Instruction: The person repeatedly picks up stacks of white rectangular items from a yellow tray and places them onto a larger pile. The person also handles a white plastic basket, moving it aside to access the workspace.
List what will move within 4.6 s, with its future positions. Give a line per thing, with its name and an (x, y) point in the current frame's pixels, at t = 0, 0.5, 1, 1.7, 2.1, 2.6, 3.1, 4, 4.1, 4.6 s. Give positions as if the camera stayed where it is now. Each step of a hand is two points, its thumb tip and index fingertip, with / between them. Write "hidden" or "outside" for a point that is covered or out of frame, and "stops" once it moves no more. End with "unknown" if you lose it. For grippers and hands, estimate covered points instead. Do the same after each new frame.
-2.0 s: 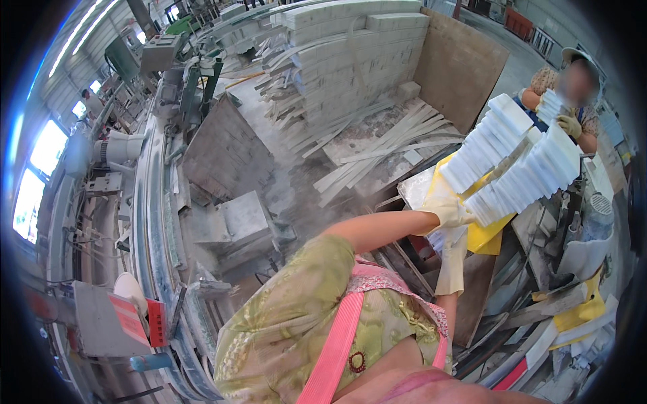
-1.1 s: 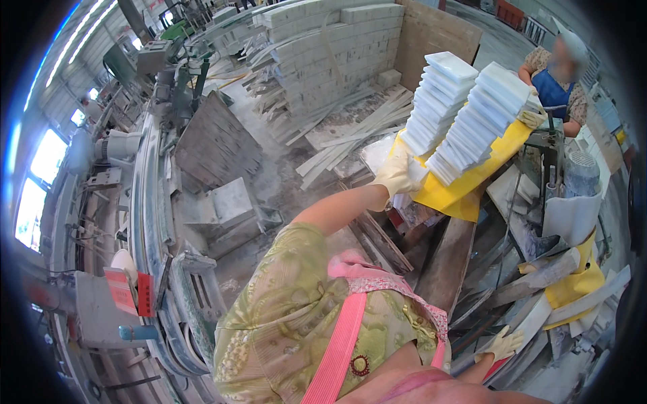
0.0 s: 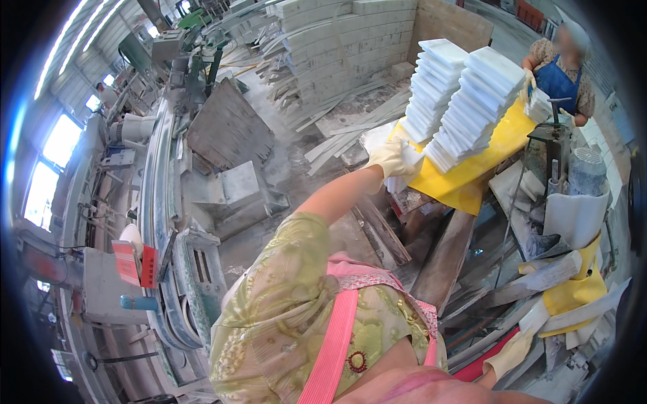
stack of white tiles: (404, 165) (404, 162) (403, 166) (409, 172) (421, 171) (435, 176) (432, 182) (421, 176) (425, 177) (419, 171)
white square tile: hidden hidden hidden (487, 251) (439, 196) hidden hidden hidden hidden hidden
left hand: (416, 171)/(397, 145) (413, 172)/(394, 145) (412, 173)/(395, 145) (419, 183)/(409, 153) (425, 184)/(414, 155) (433, 186)/(420, 157) (425, 183)/(416, 156) (425, 188)/(411, 142) (427, 190)/(414, 145) (413, 185)/(422, 157)
right hand: (520, 334)/(532, 329) (524, 319)/(536, 315) (520, 334)/(535, 317) (489, 269)/(495, 260) (448, 198)/(459, 195) (430, 186)/(449, 176) (424, 203)/(443, 190) (400, 200)/(416, 191) (401, 197)/(417, 188) (387, 191)/(401, 181)

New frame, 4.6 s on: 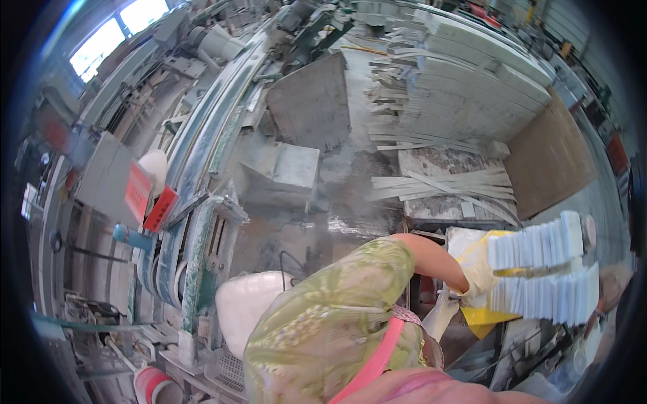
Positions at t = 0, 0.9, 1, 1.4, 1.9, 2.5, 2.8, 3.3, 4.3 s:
stack of white tiles: (473, 293) (478, 283) (477, 283) (477, 286) (474, 288) (473, 285) (469, 281) (470, 281) (465, 278)
left hand: (461, 303)/(483, 282) (464, 297)/(495, 269) (466, 295)/(492, 258) (479, 280)/(480, 251) (478, 275)/(479, 252) (479, 274)/(478, 255) (467, 287)/(485, 249) (446, 284)/(482, 260) (446, 279)/(481, 256)
right hand: (438, 292)/(452, 285) (490, 288)/(496, 279) (489, 292)/(495, 282) (488, 299)/(492, 290) (489, 291)/(490, 279) (489, 291)/(486, 276) (485, 294)/(485, 280) (487, 286)/(488, 274) (471, 277)/(481, 268)

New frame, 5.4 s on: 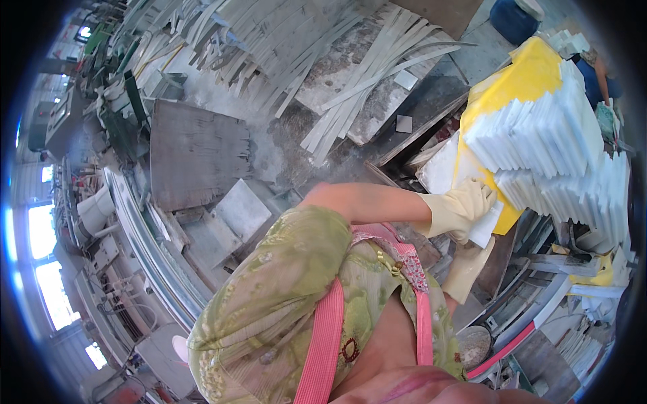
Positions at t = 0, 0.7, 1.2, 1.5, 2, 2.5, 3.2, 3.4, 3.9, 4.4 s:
stack of white tiles: (482, 220) (329, 56) outside (370, 8) (364, 12) (364, 10) (359, 8) stops
left hand: (458, 233)/(484, 194) (309, 65)/(327, 39) (346, 3)/outside (357, 10)/(372, 0) (359, 12)/(372, 7) (358, 12)/(371, 6) (357, 21)/(356, 20) (347, 14)/(345, 20) stops
right hand: (479, 230)/(484, 224) (330, 66)/(343, 67) (361, 8)/(370, 7) (365, 9)/(372, 11) (368, 8)/(368, 13) (366, 7)/(369, 6) (373, 13)/(377, 11) (366, 5)/(372, 2) (368, 6)/(374, 4) (362, 7)/(370, 7)

